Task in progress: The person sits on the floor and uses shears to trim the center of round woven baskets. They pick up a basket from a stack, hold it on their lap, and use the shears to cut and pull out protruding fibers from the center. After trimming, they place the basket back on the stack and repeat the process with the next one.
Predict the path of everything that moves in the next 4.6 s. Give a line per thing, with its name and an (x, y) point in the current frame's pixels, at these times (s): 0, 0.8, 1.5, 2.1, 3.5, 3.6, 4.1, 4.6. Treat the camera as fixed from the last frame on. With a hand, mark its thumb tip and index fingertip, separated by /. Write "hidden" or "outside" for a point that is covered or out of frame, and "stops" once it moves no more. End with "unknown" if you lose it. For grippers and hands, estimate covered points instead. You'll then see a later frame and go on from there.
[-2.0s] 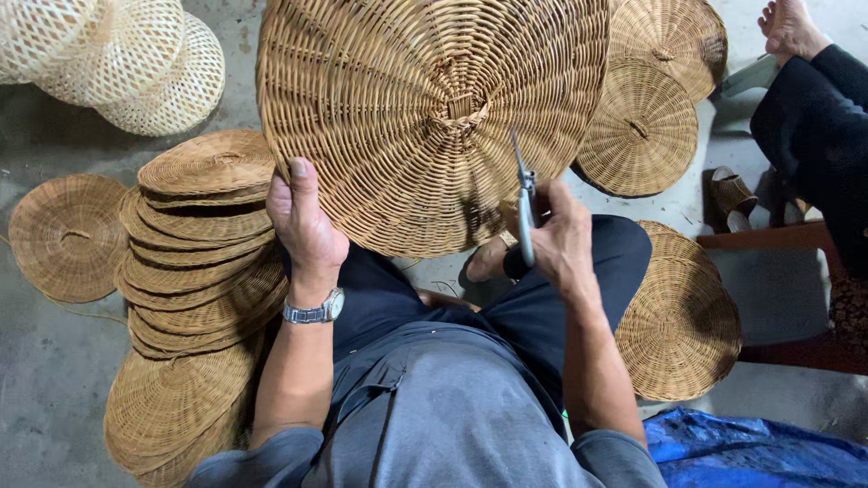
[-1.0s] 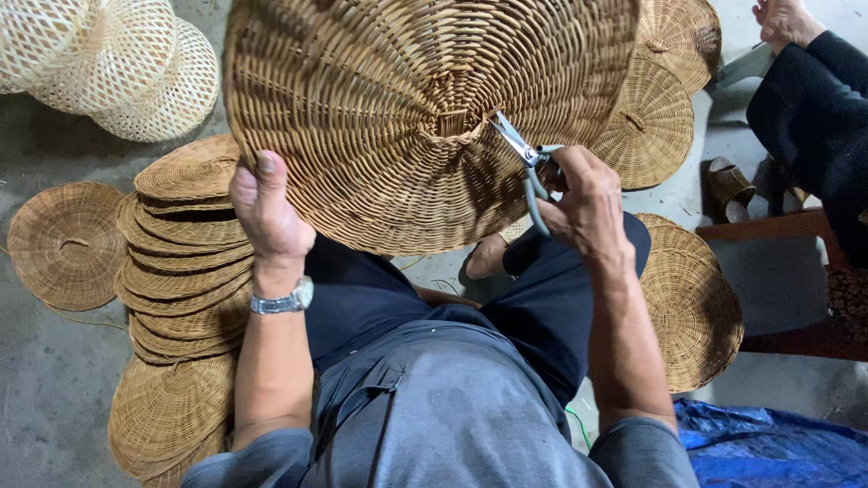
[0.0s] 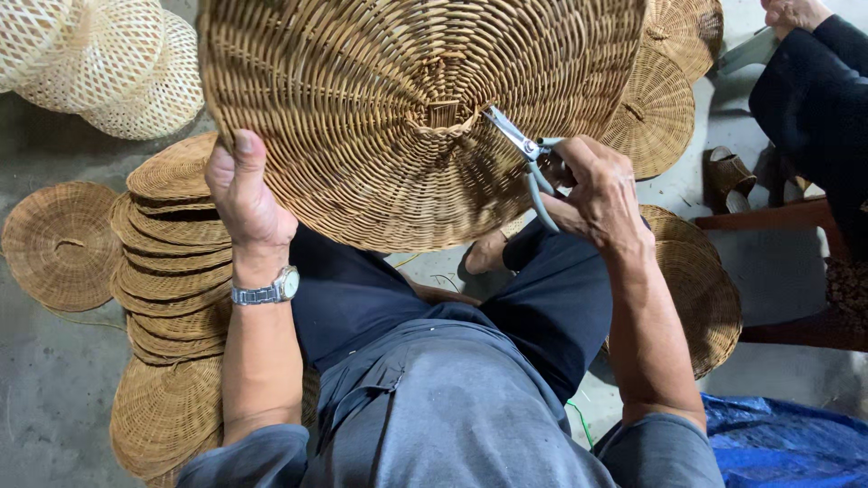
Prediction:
large round woven basket lid: (434, 98) (483, 104) (428, 73) (431, 76) (449, 92) (450, 95) (428, 76) (420, 67)
shears with gray-green handles: (533, 150) (512, 143) (507, 123) (537, 144) (539, 126) (536, 123) (609, 102) (516, 154)
left hand: (246, 137)/(261, 107) (366, 229)/(356, 202) (332, 198)/(327, 175) (285, 170)/(292, 138) (287, 141)/(301, 119) (287, 138)/(301, 115) (261, 104)/(278, 94) (274, 124)/(292, 107)
right hand: (532, 179)/(555, 158) (485, 164)/(521, 166) (493, 145)/(525, 151) (527, 176)/(558, 152) (546, 148)/(570, 126) (544, 147)/(568, 123) (583, 139)/(627, 127) (521, 180)/(546, 161)

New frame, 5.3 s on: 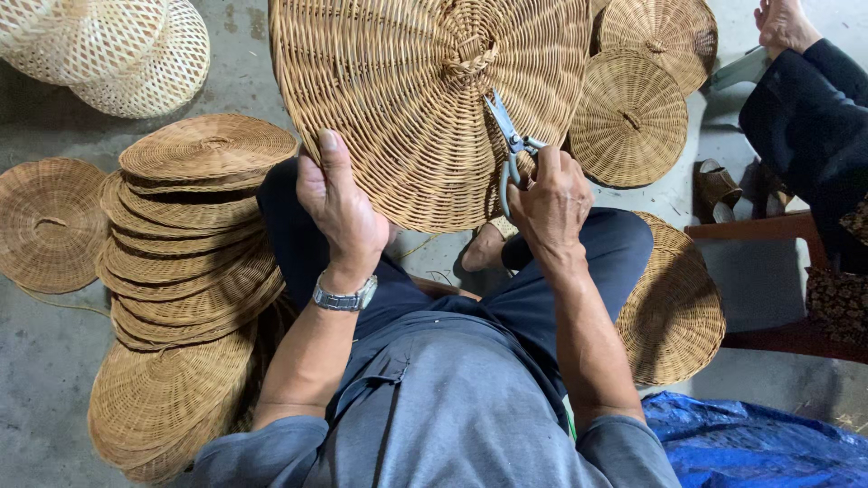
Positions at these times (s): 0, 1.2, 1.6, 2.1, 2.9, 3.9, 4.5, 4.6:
large round woven basket lid: (448, 62) (454, 55) (439, 53) (462, 107) (463, 126) (480, 104) (428, 89) (428, 93)
shears with gray-green handles: (515, 144) (522, 136) (598, 123) (643, 123) (633, 155) (634, 174) (623, 189) (613, 185)
left hand: (324, 140)/(337, 114) (341, 144)/(356, 128) (314, 127)/(330, 112) (303, 71)/(315, 64) (458, 170)/(462, 103) (392, 190)/(309, 158) (332, 188)/(332, 157) (329, 193)/(328, 161)
right hand: (514, 171)/(540, 167) (521, 157)/(542, 163) (591, 134)/(601, 140) (614, 141)/(627, 153) (603, 174)/(606, 164) (606, 175)/(603, 152) (589, 186)/(603, 185) (572, 190)/(600, 187)

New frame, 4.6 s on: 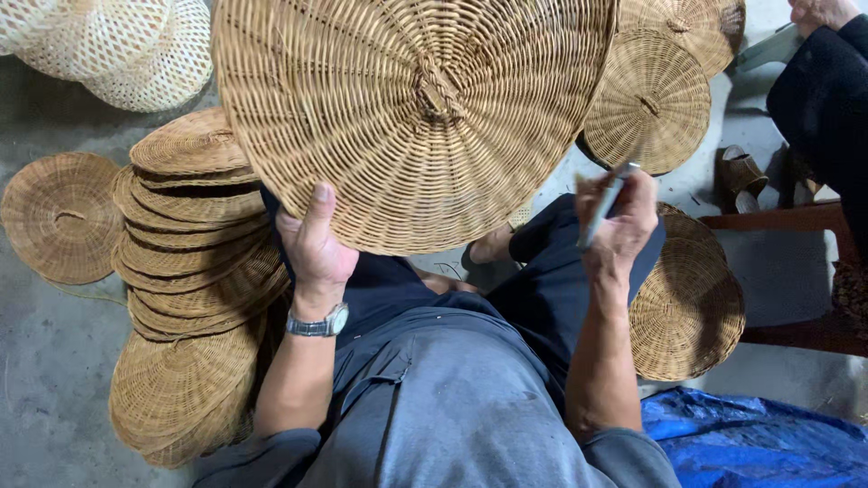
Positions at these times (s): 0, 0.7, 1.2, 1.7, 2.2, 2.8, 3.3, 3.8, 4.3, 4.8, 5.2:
large round woven basket lid: (423, 81) (446, 100) (448, 105) (450, 98) (446, 84) (451, 90) (465, 94) (460, 92) (449, 88) (450, 86) (445, 76)
shears with gray-green handles: (624, 174) (555, 131) (562, 122) (559, 111) (558, 99) (566, 93) (558, 105) (559, 101) (563, 99) (558, 90) (701, 50)
left hand: (322, 190)/(321, 157) (328, 214)/(320, 174) (319, 194)/(315, 154) (313, 173)/(310, 136) (305, 160)/(302, 123) (333, 150)/(331, 125) (342, 160)/(343, 133) (331, 158)/(328, 124) (295, 136)/(293, 92) (306, 117)/(311, 90) (305, 114)/(307, 86)
right hand: (580, 180)/(610, 175) (561, 154)/(585, 134) (579, 141)/(597, 132) (588, 135)/(596, 130) (589, 117)/(598, 120) (576, 111)/(597, 113) (560, 132)/(591, 117) (573, 124)/(597, 118) (573, 112)/(606, 119) (570, 102)/(608, 108) (651, 79)/(685, 82)

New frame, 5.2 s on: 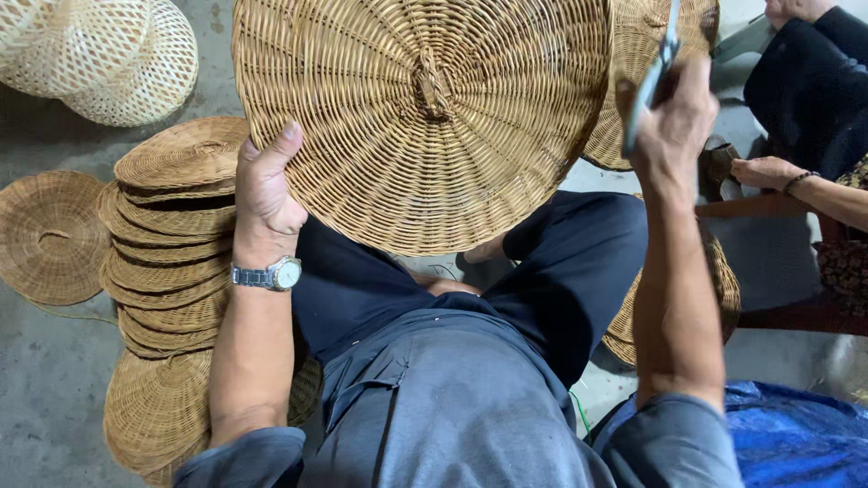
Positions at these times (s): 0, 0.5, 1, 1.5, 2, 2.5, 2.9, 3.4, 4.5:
large round woven basket lid: (426, 84) (427, 72) (482, 77) (499, 74) (497, 75) (491, 78) (500, 82) (498, 90) (475, 44)
shears with gray-green handles: (667, 52) (610, 113) (653, 109) (673, 108) (671, 128) (666, 130) (669, 131) (704, 94) (455, 160)
left hand: (291, 125)/(292, 99) (295, 126)/(294, 92) (294, 115)/(319, 88) (361, 36)/(311, 23) (350, 29)/(320, 36) (338, 29)/(321, 41) (378, 134)/(360, 140) (308, 29)/(333, 59) (317, 40)/(348, 74)
right hand: (623, 80)/(655, 82) (589, 133)/(592, 132) (620, 119)/(616, 98) (636, 115)/(636, 87) (632, 136)/(634, 107) (626, 142)/(622, 114) (635, 145)/(632, 113) (673, 102)/(679, 113) (470, 181)/(485, 159)

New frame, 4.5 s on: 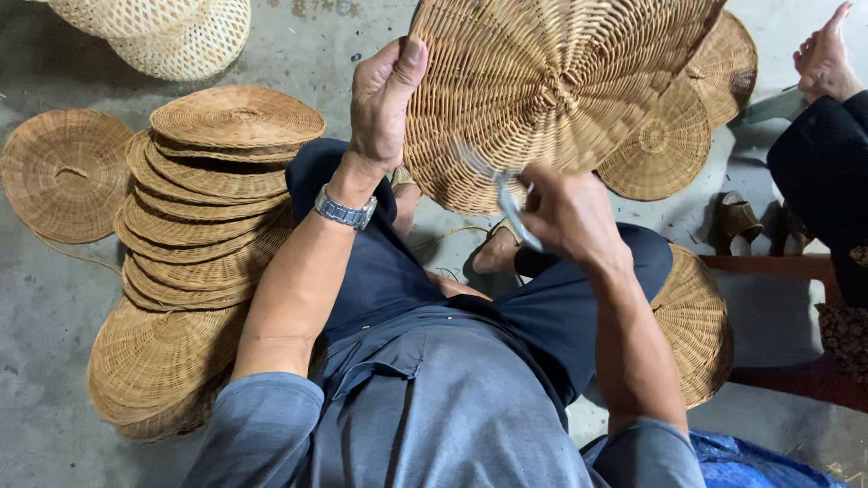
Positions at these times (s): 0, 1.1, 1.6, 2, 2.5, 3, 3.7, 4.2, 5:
large round woven basket lid: (553, 79) (532, 44) (533, 40) (534, 40) (527, 37) (502, 27) (491, 24) (491, 24) (500, 41)
shears with gray-green handles: (500, 180) (514, 204) (501, 180) (519, 185) (494, 175) (492, 176) (490, 171) (486, 170) (502, 152)
left hand: (412, 48)/(428, 84) (386, 44)/(400, 80) (397, 55)/(410, 86) (388, 56)/(401, 88) (388, 68)/(409, 100) (383, 76)/(410, 97) (372, 69)/(407, 78) (374, 71)/(406, 84) (382, 70)/(412, 84)
right hand: (512, 202)/(529, 185) (517, 219)/(535, 198) (505, 206)/(530, 194) (519, 215)/(544, 205) (500, 203)/(523, 194) (501, 199)/(521, 194) (504, 195)/(520, 191) (498, 194)/(517, 188) (538, 160)/(546, 145)

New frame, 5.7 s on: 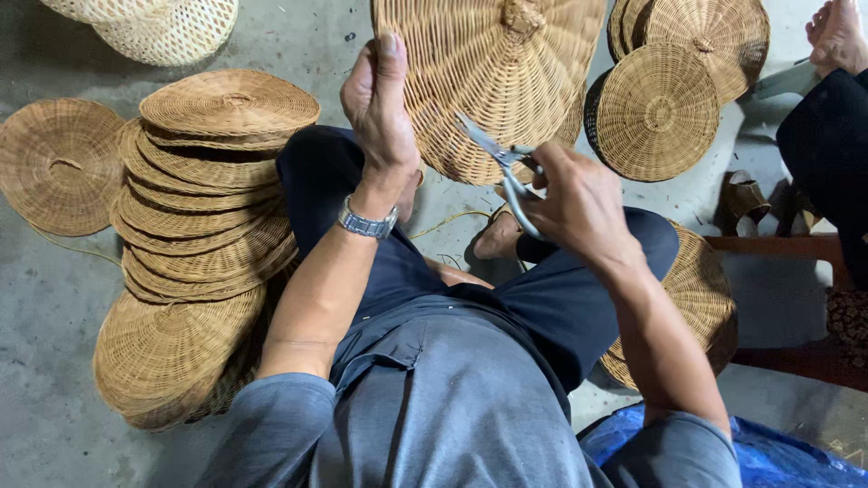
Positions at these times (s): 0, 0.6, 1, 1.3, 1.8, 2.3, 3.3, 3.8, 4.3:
large round woven basket lid: (499, 27) (523, 21) (516, 16) (512, 6) outside outside (483, 30) (481, 52) (496, 56)
shears with gray-green handles: (505, 159) (506, 177) (509, 166) (503, 186) (480, 166) (477, 166) (626, 152) (617, 157) (606, 176)
left hand: (384, 43)/(407, 71) (400, 48)/(417, 74) (392, 50)/(410, 73) (370, 50)/(391, 83) (355, 60)/(387, 77) (353, 62)/(386, 85) (306, 75)/(342, 45) (324, 94)/(353, 68) (415, 164)/(416, 132)
right hand: (510, 187)/(538, 169) (525, 191)/(540, 174) (524, 191)/(540, 172) (502, 220)/(541, 191) (490, 197)/(511, 191) (485, 196)/(508, 185) (615, 168)/(594, 173) (588, 167)/(574, 138) (583, 178)/(579, 171)

